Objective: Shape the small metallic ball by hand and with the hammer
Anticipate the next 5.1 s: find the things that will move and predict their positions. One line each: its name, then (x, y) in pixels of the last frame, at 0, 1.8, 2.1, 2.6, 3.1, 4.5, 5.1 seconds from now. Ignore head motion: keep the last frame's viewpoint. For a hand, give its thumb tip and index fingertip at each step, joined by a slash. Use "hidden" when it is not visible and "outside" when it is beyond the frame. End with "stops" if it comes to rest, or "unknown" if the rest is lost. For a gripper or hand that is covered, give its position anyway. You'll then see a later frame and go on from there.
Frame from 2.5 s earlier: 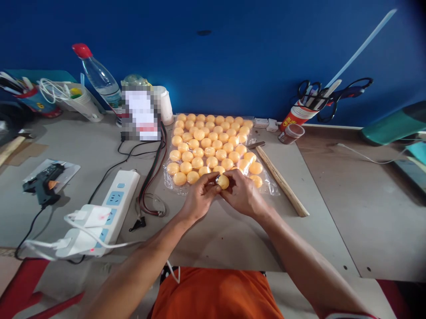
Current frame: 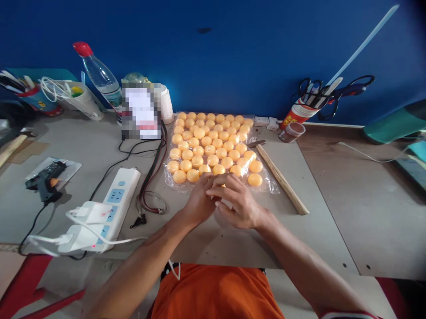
small orange ball with metallic covering: hidden hidden (220, 190) (216, 178) (218, 178) (210, 172) (216, 178)
left hand: (223, 192)/(226, 187) (224, 199)/(226, 193) (221, 194)/(225, 184) (224, 186)/(217, 170) (223, 182)/(223, 169) (214, 173)/(214, 170) (223, 185)/(218, 172)
right hand: (223, 201)/(207, 195) (216, 205)/(214, 214) (232, 188)/(229, 184) (230, 180)/(229, 172) (222, 185)/(215, 171) (233, 173)/(229, 170) (230, 189)/(226, 192)

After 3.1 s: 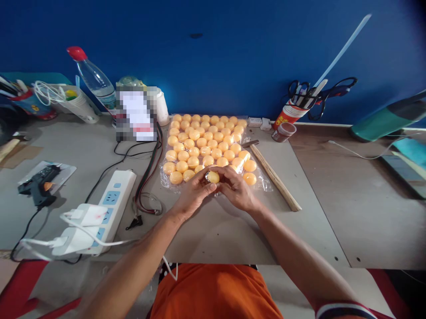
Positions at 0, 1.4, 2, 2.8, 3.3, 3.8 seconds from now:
small orange ball with metallic covering: (212, 177) (205, 172) (210, 178) (209, 176) (211, 178) (210, 181)
left hand: (217, 181)/(217, 169) (208, 173)/(209, 170) (217, 184)/(213, 172) (212, 183)/(212, 166) stops
right hand: (217, 185)/(210, 171) (227, 172)/(224, 169) (225, 189)/(221, 191) (228, 172)/(230, 171) (230, 174)/(233, 174) (227, 173)/(225, 172)

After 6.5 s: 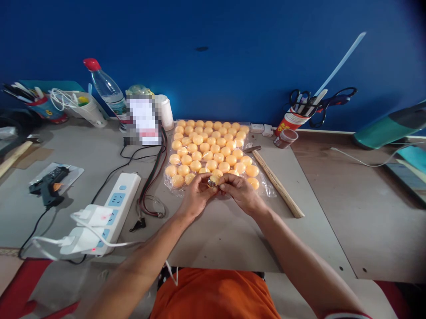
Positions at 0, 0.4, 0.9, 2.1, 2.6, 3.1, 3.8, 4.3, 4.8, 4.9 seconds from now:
right hand: (219, 187)/(220, 186) (218, 187)/(219, 187) (217, 187)/(219, 188) (215, 187)/(221, 190) (214, 185)/(224, 187) (220, 184)/(223, 181) (216, 185)/(220, 181) (218, 188)/(213, 175) (218, 187)/(209, 177) (218, 186)/(209, 177)

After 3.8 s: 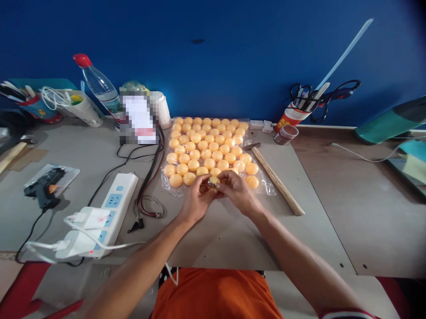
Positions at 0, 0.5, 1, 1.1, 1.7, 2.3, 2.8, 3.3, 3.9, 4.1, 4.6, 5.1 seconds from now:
small orange ball with metallic covering: (214, 182) (213, 179) (212, 180) (211, 180) (213, 179) (215, 182) (216, 184) (207, 176) (205, 174) (208, 176) (211, 176) (213, 178)
left hand: (219, 188)/(213, 178) (216, 183)/(214, 174) (216, 185)/(214, 175) (216, 184)/(215, 174) (215, 185)/(215, 171) (217, 185)/(220, 174) (220, 188)/(216, 181) (209, 179)/(208, 170) (205, 176)/(204, 168) (210, 180)/(206, 169) (213, 182)/(208, 172) (215, 183)/(211, 173)
right hand: (214, 184)/(219, 180) (217, 187)/(211, 174) (217, 186)/(207, 176) (217, 185)/(207, 176) (217, 182)/(211, 172) (215, 185)/(210, 175) (218, 183)/(214, 180) (229, 180)/(227, 183) (223, 181)/(218, 184) (221, 180)/(219, 182) (232, 181)/(229, 180) (228, 175)/(229, 178)

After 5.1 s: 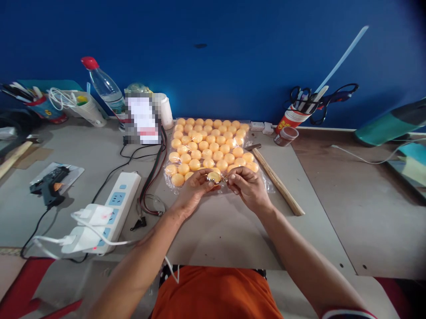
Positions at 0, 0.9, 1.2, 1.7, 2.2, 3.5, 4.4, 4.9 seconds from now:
right hand: (229, 174)/(230, 178) (222, 185)/(225, 184) (221, 184)/(223, 185) (220, 184)/(222, 185) (219, 184)/(221, 185) (218, 184)/(220, 186) (217, 184)/(222, 188) (215, 184)/(223, 188)

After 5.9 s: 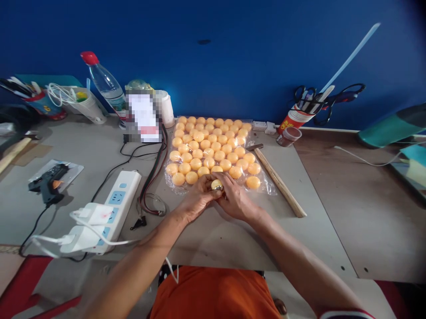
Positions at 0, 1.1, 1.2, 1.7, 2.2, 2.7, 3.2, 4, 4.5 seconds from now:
left hand: (226, 193)/(218, 182) (221, 190)/(222, 185) (221, 190)/(224, 184) (220, 189)/(223, 179) (214, 177)/(220, 176) (213, 179)/(218, 176) (212, 178)/(219, 173) (217, 180)/(219, 172) (217, 180)/(222, 182)
right hand: (218, 195)/(209, 175) (219, 200)/(210, 186) (219, 199)/(212, 184) (218, 197)/(212, 178) unknown

